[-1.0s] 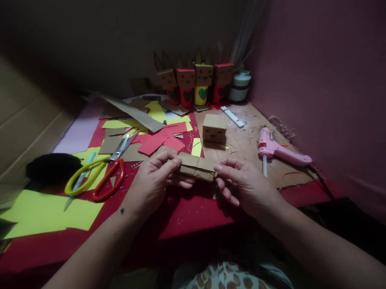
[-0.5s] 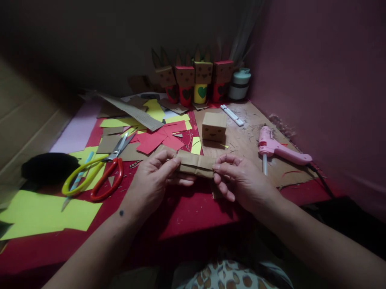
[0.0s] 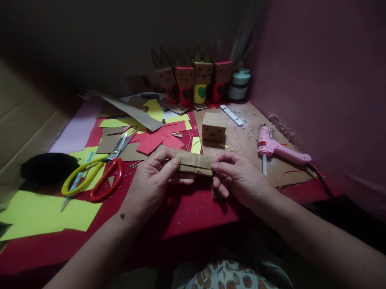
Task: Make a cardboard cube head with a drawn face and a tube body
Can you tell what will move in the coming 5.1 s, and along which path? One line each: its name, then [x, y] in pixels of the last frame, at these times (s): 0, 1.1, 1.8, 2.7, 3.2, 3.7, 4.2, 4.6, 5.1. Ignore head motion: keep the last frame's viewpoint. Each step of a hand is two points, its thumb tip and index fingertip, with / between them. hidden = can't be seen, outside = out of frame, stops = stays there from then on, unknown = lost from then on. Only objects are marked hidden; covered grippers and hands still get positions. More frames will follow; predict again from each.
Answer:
brown cardboard tube: [195, 165] [187, 164] [186, 162] [196, 161] [197, 162] [198, 162] [199, 162] [192, 162] [194, 161]
left hand: [185, 159]/[181, 165] [192, 166]/[177, 143] [191, 165]/[173, 139] [192, 165]/[181, 163] [192, 166]/[190, 163] [188, 165]/[185, 168] [202, 172]/[198, 164] [194, 166]/[195, 162] [197, 166]/[198, 164]
right hand: [210, 165]/[215, 167] [203, 168]/[215, 161] [197, 168]/[202, 183] [204, 167]/[201, 169] [207, 165]/[202, 170] [210, 165]/[202, 169] [196, 170]/[200, 175] [198, 173]/[195, 168] [195, 167]/[195, 170]

